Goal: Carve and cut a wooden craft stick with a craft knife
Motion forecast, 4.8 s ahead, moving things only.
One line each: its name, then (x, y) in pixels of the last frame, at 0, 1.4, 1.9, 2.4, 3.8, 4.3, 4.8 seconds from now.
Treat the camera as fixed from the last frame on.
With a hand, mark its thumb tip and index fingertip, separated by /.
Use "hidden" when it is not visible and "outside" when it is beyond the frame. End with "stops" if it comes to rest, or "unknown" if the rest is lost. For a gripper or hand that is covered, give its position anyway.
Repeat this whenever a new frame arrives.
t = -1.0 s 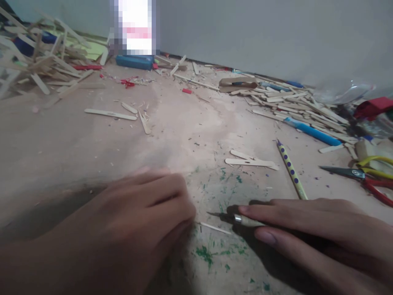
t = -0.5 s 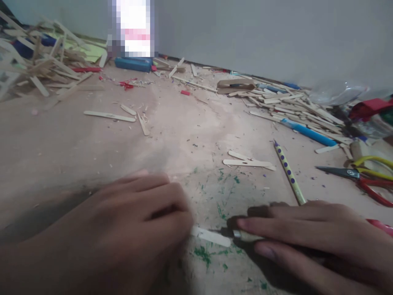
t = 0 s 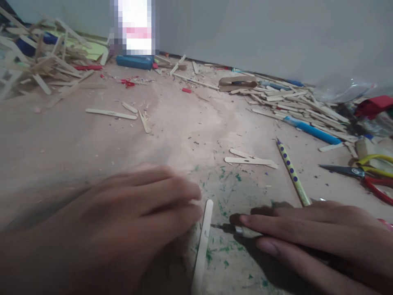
craft knife with pale handle: (242, 231) hidden hidden (233, 233) (234, 227) (232, 225) (244, 219)
wooden craft stick: (203, 244) (202, 245) (201, 244) (200, 245) (198, 240) stops
left hand: (174, 208)/(207, 219) (230, 270)/(234, 234) (201, 245)/(221, 226) (199, 249)/(220, 222) unknown

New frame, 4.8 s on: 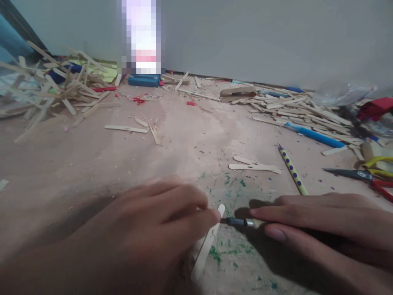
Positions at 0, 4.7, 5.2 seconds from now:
wooden craft stick: (208, 243) (231, 250) (234, 252)
left hand: (187, 225)/(214, 234) (178, 228)/(187, 269) (177, 230)/(190, 271)

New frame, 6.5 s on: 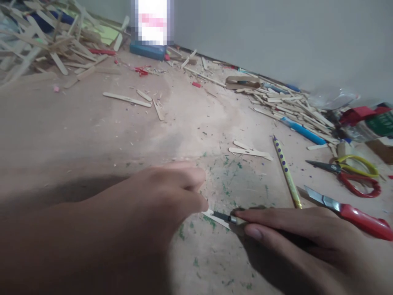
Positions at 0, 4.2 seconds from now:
left hand: (178, 195)/(183, 231) (176, 198)/(174, 222)

